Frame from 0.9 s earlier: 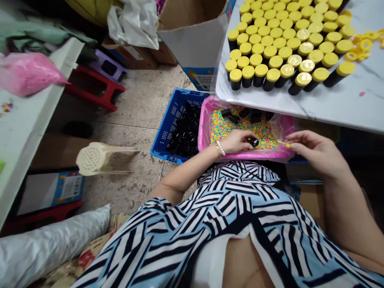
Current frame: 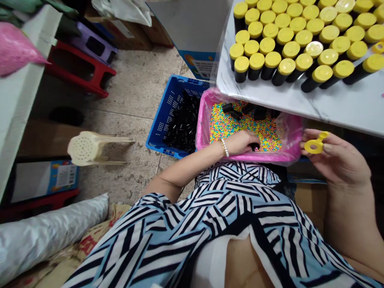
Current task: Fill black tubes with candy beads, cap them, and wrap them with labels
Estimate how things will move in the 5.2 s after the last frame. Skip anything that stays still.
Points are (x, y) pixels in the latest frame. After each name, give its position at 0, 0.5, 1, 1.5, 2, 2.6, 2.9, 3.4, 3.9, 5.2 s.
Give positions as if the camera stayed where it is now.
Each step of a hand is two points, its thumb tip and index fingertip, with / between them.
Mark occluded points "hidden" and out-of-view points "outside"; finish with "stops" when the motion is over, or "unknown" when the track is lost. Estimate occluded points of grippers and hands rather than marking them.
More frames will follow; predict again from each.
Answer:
black tube: (254, 146) (289, 105) (289, 97) (285, 96) (282, 96) (283, 95) (292, 94) (279, 97) (280, 99) (287, 91)
yellow flip cap: (314, 146) (336, 131) (304, 91) (295, 91) (296, 92) (294, 87) (301, 85) (289, 93) (288, 97) (299, 84)
left hand: (252, 147)/(259, 148) (290, 115)/(291, 99) (291, 107)/(298, 92) (291, 104)/(300, 91) (302, 91)/(305, 90) (296, 101)/(304, 84) (297, 83)/(306, 88) (282, 105)/(298, 91) (294, 110)/(298, 91) (287, 102)/(297, 86)
right hand: (318, 145)/(308, 131) (335, 131)/(335, 123) (315, 83)/(317, 95) (304, 82)/(315, 96) (305, 84)/(314, 96) (300, 89)/(306, 91) (294, 92)/(306, 89) (319, 85)/(308, 96) (288, 89)/(303, 97) (295, 90)/(313, 87)

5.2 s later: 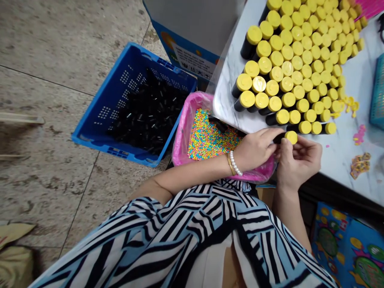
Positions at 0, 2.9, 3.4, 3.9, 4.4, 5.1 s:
black tube: (280, 138) (286, 129) stops
yellow flip cap: (291, 138) (295, 128) stops
black tube: hidden hidden (260, 158) (272, 138) (266, 130) (266, 131)
left hand: (275, 143)/(286, 133) (236, 163)/(237, 165) (258, 159)/(270, 153) (269, 140)/(276, 132) (269, 140)/(272, 123) (268, 140)/(274, 123)

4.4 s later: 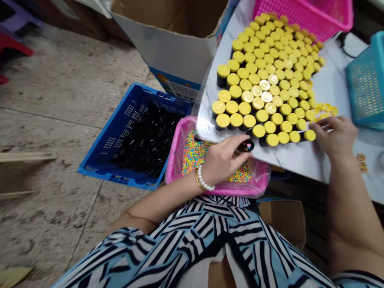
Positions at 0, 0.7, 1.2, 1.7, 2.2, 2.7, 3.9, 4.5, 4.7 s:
black tube: (245, 146) (247, 146) (246, 151) (236, 153) (234, 148) (239, 154) (239, 159) (250, 160) (333, 156)
yellow flip cap: hidden (298, 154) (279, 165) (240, 152) (244, 151) (249, 155) (248, 159) (258, 165) (347, 156)
left hand: (250, 154)/(250, 139) (249, 154)/(251, 139) (251, 157)/(251, 142) (249, 157)/(252, 144) (252, 145)/(257, 146) (253, 149)/(257, 150) (247, 160)/(250, 147) (228, 162)/(235, 153) (204, 145)/(205, 141)
right hand: (311, 126)/(317, 125) (304, 149)/(304, 149) (280, 167)/(287, 155) (248, 157)/(253, 140) (247, 156)/(250, 140) (261, 165)/(260, 160) (249, 158)/(251, 150) (261, 167)/(264, 161) (331, 155)/(330, 155)

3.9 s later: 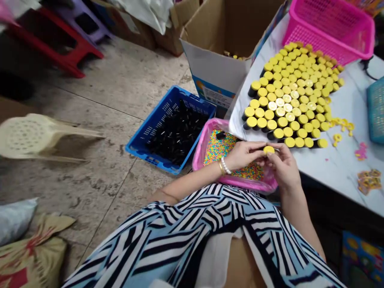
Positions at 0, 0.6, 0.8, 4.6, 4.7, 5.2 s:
black tube: (262, 150) (270, 154) (336, 160) (329, 138) stops
yellow flip cap: (269, 150) (277, 158) (347, 161) (337, 137) stops
black tube: hidden hidden hidden (259, 162) (260, 162) (249, 163)
yellow flip cap: hidden hidden hidden (274, 189) (267, 180) (272, 178)
left hand: (265, 154)/(269, 145) (250, 153)/(257, 147) (229, 140)/(229, 136) (259, 166)/(265, 158) (260, 166)/(265, 159) (250, 167)/(253, 159)
right hand: (268, 152)/(269, 146) (277, 160)/(279, 158) (339, 159)/(340, 161) (272, 182)/(268, 176) (272, 182)/(268, 176) (260, 170)/(258, 166)

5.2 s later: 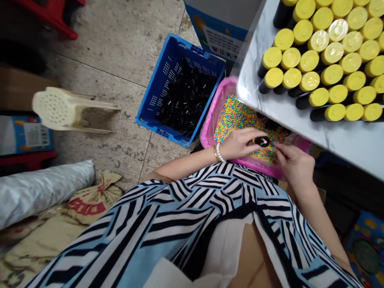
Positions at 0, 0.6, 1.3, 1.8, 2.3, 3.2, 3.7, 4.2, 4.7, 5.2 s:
black tube: (261, 142) (288, 131) (289, 128) (287, 127) (287, 127) (288, 123) (283, 124) (284, 125) (280, 120) (272, 112)
yellow flip cap: (289, 162) (298, 160) (310, 132) (300, 127) (301, 126) (301, 123) (294, 125) (296, 126) (291, 116) (288, 109)
left hand: (262, 147)/(267, 137) (284, 137)/(295, 122) (285, 130)/(298, 118) (286, 129)/(302, 120) (287, 130)/(302, 119) (300, 124)/(312, 110) (289, 132)/(307, 121) (293, 133)/(295, 118) (279, 128)/(299, 107) (281, 122)/(284, 103)
right hand: (274, 149)/(273, 144) (298, 159)/(308, 143) (320, 130)/(322, 133) (306, 121)/(308, 131) (308, 119)/(310, 131) (308, 122)/(306, 132) (308, 131)/(305, 135) (303, 128)/(303, 127) (286, 134)/(296, 113) outside

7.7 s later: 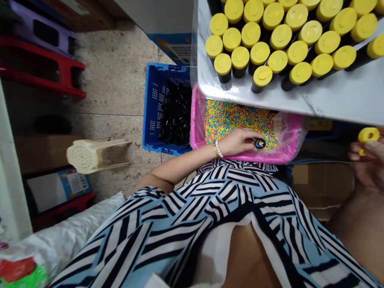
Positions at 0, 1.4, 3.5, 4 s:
black tube: (259, 143) (317, 105) hidden (311, 102)
yellow flip cap: (368, 135) (331, 101) (315, 98) (328, 98)
left hand: (256, 147)/(266, 140) (318, 111)/(318, 103) (318, 113)/(305, 103) (330, 109)/(323, 108)
right hand: (360, 142)/(379, 126) (336, 97)/(340, 96) unknown

